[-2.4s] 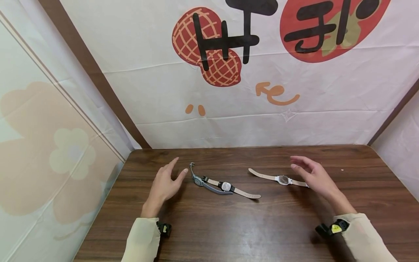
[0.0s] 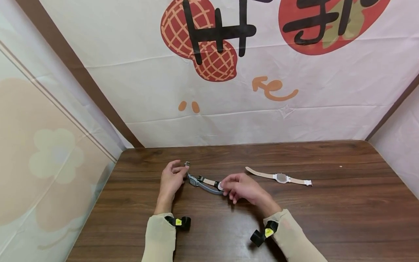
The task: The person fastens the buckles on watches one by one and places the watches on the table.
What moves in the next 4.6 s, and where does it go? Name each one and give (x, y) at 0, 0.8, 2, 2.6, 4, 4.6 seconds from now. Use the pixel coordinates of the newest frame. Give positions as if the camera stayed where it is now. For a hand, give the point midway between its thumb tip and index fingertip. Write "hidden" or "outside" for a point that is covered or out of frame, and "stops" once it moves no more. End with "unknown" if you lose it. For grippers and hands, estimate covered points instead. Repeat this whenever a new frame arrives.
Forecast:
light blue strap watch: (194, 180) (194, 181) (212, 182) (223, 181) (228, 174) (230, 177)
left hand: (175, 163) (176, 166) (191, 165) (199, 161) (207, 155) (211, 156)
right hand: (212, 187) (218, 195) (231, 168) (237, 161) (240, 152) (239, 153)

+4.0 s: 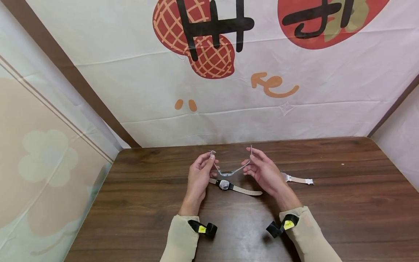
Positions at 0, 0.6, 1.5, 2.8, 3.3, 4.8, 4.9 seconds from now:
light blue strap watch: (227, 175) (229, 177) (232, 183) (234, 186) stops
left hand: (205, 155) (209, 156) (213, 158) (219, 158) (222, 159) stops
right hand: (239, 152) (238, 152) (231, 161) (226, 166) stops

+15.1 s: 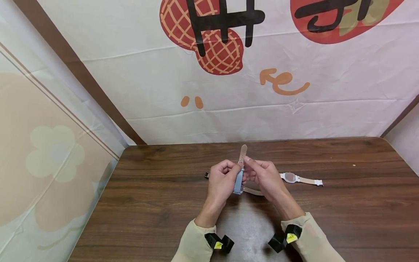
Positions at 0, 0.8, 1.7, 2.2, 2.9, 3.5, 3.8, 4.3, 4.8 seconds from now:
light blue strap watch: (238, 181) (240, 182) (241, 181) (243, 179) stops
left hand: (233, 168) (234, 168) (234, 167) (236, 165) (239, 164) (237, 162) (236, 161) (233, 158) (233, 157)
right hand: (234, 162) (237, 157) (237, 157) (239, 159) stops

